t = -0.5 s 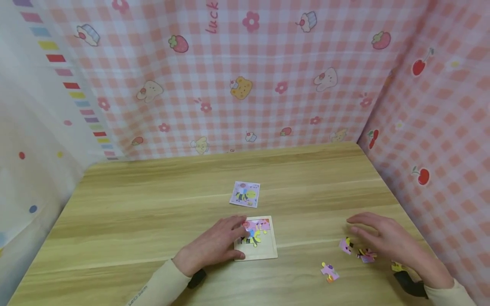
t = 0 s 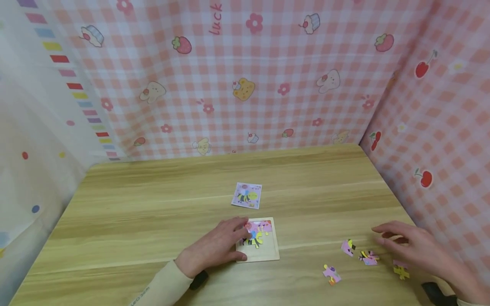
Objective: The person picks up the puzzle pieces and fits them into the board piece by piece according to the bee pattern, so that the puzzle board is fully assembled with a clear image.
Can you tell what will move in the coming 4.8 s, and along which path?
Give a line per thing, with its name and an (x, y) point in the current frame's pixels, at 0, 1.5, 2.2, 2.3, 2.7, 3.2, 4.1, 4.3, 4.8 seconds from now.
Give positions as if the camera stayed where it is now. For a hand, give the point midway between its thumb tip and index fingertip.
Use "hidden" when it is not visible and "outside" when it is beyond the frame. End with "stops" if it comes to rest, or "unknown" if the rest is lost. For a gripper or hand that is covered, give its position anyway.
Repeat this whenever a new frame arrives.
yellow bee-face puzzle piece: (401, 270) (384, 254) (375, 241) (375, 241) (376, 240) (374, 237) (358, 229) (354, 228) (342, 218)
right hand: (367, 232) (372, 242) (365, 231) (365, 231) (370, 236) (371, 232) (356, 223) (352, 222) (341, 215)

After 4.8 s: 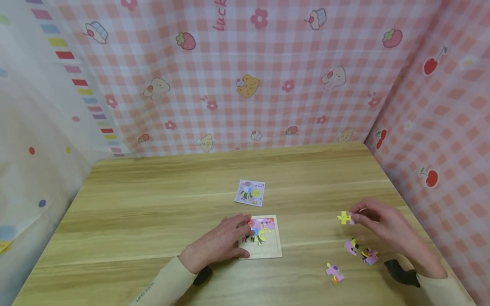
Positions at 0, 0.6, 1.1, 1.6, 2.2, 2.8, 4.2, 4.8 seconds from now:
yellow bee-face puzzle piece: (346, 218) (325, 213) (311, 214) (298, 218) (288, 221) (278, 226) (268, 234) (268, 234)
right hand: (345, 214) (325, 208) (312, 209) (300, 212) (289, 215) (280, 220) (269, 226) (269, 228)

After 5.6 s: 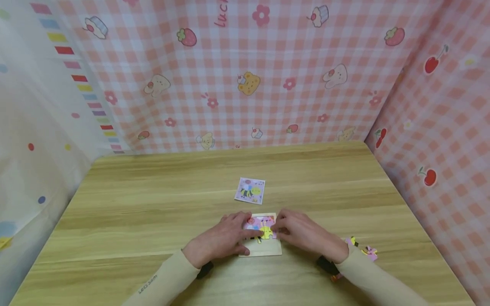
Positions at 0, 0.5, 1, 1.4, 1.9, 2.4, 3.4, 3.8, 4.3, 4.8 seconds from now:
pink corner puzzle piece with bee tail: (353, 242) (353, 242) (353, 242) (353, 242) (353, 242) (353, 242) (353, 242) (354, 246) (351, 243) (342, 234)
left hand: (255, 240) (255, 240) (250, 233) (241, 234) stops
right hand: (272, 229) (273, 233) (274, 231) (286, 226) (309, 222) (327, 223) (346, 234) (341, 241) (341, 241) (335, 230)

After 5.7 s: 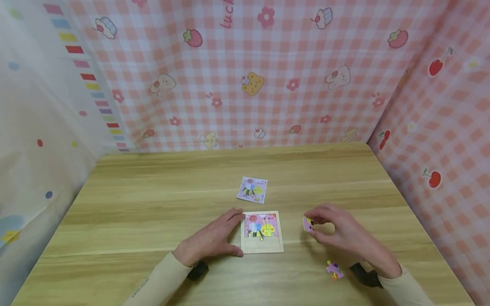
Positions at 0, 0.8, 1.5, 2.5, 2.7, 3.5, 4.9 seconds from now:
pink corner puzzle piece with bee tail: (309, 224) (290, 225) (268, 228) (251, 239) stops
right hand: (303, 222) (284, 222) (264, 227) (249, 242) stops

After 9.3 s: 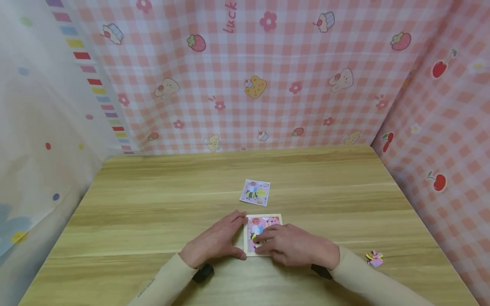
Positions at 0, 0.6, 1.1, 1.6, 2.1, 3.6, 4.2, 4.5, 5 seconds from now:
pink edge puzzle piece with bee belly and legs: (374, 258) (374, 258) (374, 258) (374, 258) (374, 258) (375, 259) (375, 258) (376, 255) (372, 249)
right hand: (260, 248) (277, 234) (296, 234) (316, 236) (341, 231) (369, 251) (368, 251) (368, 249) (365, 244)

